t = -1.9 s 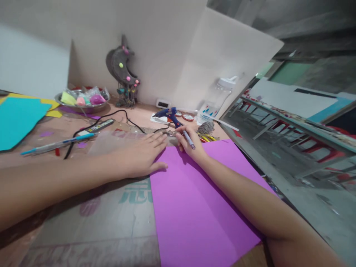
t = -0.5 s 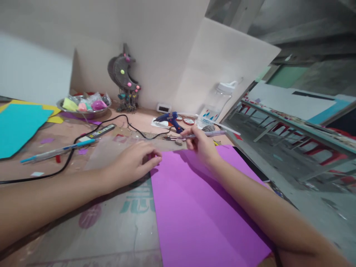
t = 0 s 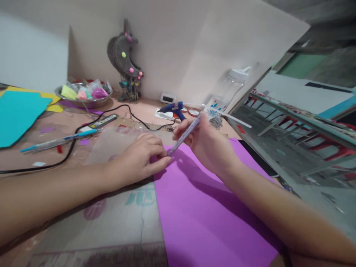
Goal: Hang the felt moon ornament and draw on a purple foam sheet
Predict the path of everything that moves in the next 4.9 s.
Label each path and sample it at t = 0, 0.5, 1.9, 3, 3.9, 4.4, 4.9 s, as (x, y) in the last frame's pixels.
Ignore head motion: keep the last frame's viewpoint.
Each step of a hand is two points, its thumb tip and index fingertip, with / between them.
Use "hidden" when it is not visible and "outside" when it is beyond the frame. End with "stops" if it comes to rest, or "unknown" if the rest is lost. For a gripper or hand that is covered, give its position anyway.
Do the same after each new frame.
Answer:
lavender mechanical pencil: (187, 133) (202, 147) (201, 150) stops
left hand: (173, 159)/(162, 165) (177, 178)/(178, 172) (178, 178)/(174, 173) stops
right hand: (195, 111)/(188, 136) (221, 112)/(225, 138) (220, 109)/(227, 140) (223, 107)/(228, 138) (224, 106)/(226, 138) (223, 107)/(225, 138) (221, 112)/(226, 138)

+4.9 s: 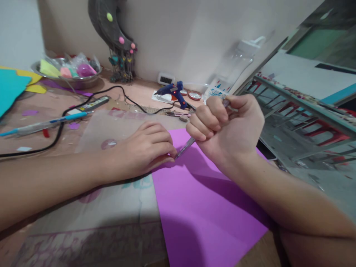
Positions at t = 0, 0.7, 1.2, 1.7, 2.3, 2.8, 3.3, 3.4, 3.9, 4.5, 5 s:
lavender mechanical pencil: (201, 131) (202, 130) (202, 130) (202, 131) (201, 130) (202, 131) (200, 128) (198, 125) (209, 113) (194, 119) (193, 120)
left hand: (177, 160)/(173, 156) (178, 161)/(173, 156) (177, 160)/(173, 157) (178, 160)/(173, 156) (178, 161)/(173, 157) (178, 160)/(173, 157) (178, 163)/(173, 155) (176, 156)/(170, 153) (155, 142)/(153, 144) (147, 146)/(151, 148) (149, 150)/(153, 150)
right hand: (229, 84)/(232, 116) (235, 76)/(231, 117) (229, 82)/(235, 118) (229, 78)/(232, 118) (227, 84)/(231, 118) (232, 74)/(230, 119) (235, 73)/(229, 120) (219, 77)/(214, 123) (192, 102)/(182, 116) (169, 121)/(178, 124) (167, 120)/(176, 124)

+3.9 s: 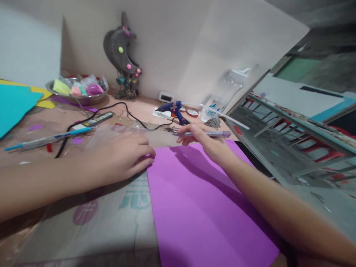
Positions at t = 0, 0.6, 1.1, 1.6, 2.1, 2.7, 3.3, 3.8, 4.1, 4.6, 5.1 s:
lavender mechanical pencil: (205, 134) (191, 137) (190, 138) (192, 139) (176, 163) (179, 163) (169, 164) (175, 163) (180, 149) (200, 135) (180, 138)
small gray eraser: hidden hidden hidden (182, 135) (167, 148) (165, 149) (155, 150) (162, 150) (171, 138) hidden hidden
left hand: (154, 159)/(151, 161) (146, 162)/(149, 164) (147, 167)/(151, 166) (147, 168)/(148, 168) (146, 168)/(153, 165) (147, 167)/(155, 166) (148, 167)/(156, 165) (147, 166)/(149, 163) (147, 166)/(148, 165) (146, 166)/(146, 166) (145, 168)/(142, 168)
right hand: (189, 124)/(180, 134) (168, 138)/(177, 141) (166, 137)/(174, 141) (182, 131)/(181, 131) (172, 144)/(163, 146) (166, 147)/(160, 150) (158, 149)/(155, 150) (165, 148)/(160, 150) (173, 137)/(171, 136) (177, 124)/(170, 130) (151, 139)/(163, 140)

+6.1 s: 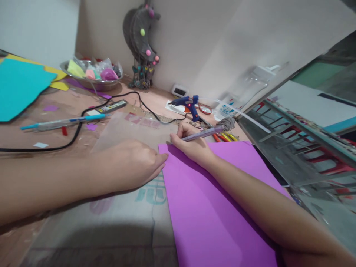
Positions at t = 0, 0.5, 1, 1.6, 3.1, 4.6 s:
lavender mechanical pencil: (197, 136) (199, 136) (198, 136) (202, 135) (213, 135) (213, 132)
right hand: (171, 134)/(181, 138) (174, 135)/(184, 138) (170, 134)/(181, 138) (178, 135)/(186, 138) (182, 132)/(191, 137) (190, 120)/(189, 123)

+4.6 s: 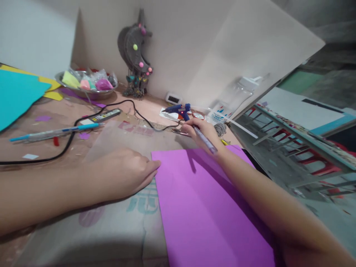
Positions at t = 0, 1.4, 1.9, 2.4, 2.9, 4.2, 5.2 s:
lavender mechanical pencil: (204, 138) (192, 171) (183, 169) (220, 137) (217, 139) (199, 147) (186, 147)
small gray eraser: hidden (174, 153) (168, 150) (170, 134) (170, 134) (170, 134) (172, 144)
right hand: (182, 127)/(181, 129) (174, 151)/(169, 153) (172, 149)/(166, 150) (195, 123)/(180, 129) (185, 130)/(185, 138) (172, 137)/(177, 141) (173, 142)/(174, 140)

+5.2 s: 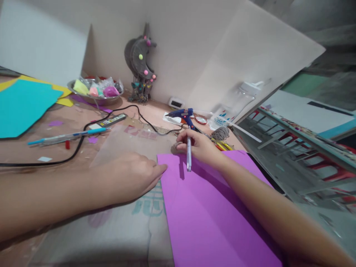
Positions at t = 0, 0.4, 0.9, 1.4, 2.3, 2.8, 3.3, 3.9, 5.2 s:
lavender mechanical pencil: (189, 151) (179, 163) (178, 164) (183, 165) (182, 167) (182, 166) (196, 145) (194, 141) (194, 143)
small gray eraser: (175, 148) (165, 154) (162, 155) (167, 157) (167, 157) (165, 156) (181, 136) hidden hidden
left hand: (157, 175)/(160, 171) (159, 172)/(161, 171) (159, 172)/(160, 171) (159, 173)/(160, 171) (158, 173)/(159, 171) (158, 173)/(160, 170) (163, 168)/(162, 162) (197, 195)/(192, 181) (203, 216)/(203, 202)
right hand: (176, 146)/(178, 144) (168, 153)/(167, 154) (168, 155)/(164, 157) (168, 156)/(164, 158) (169, 155)/(166, 157) (172, 154)/(168, 156) (179, 136)/(182, 135) stops

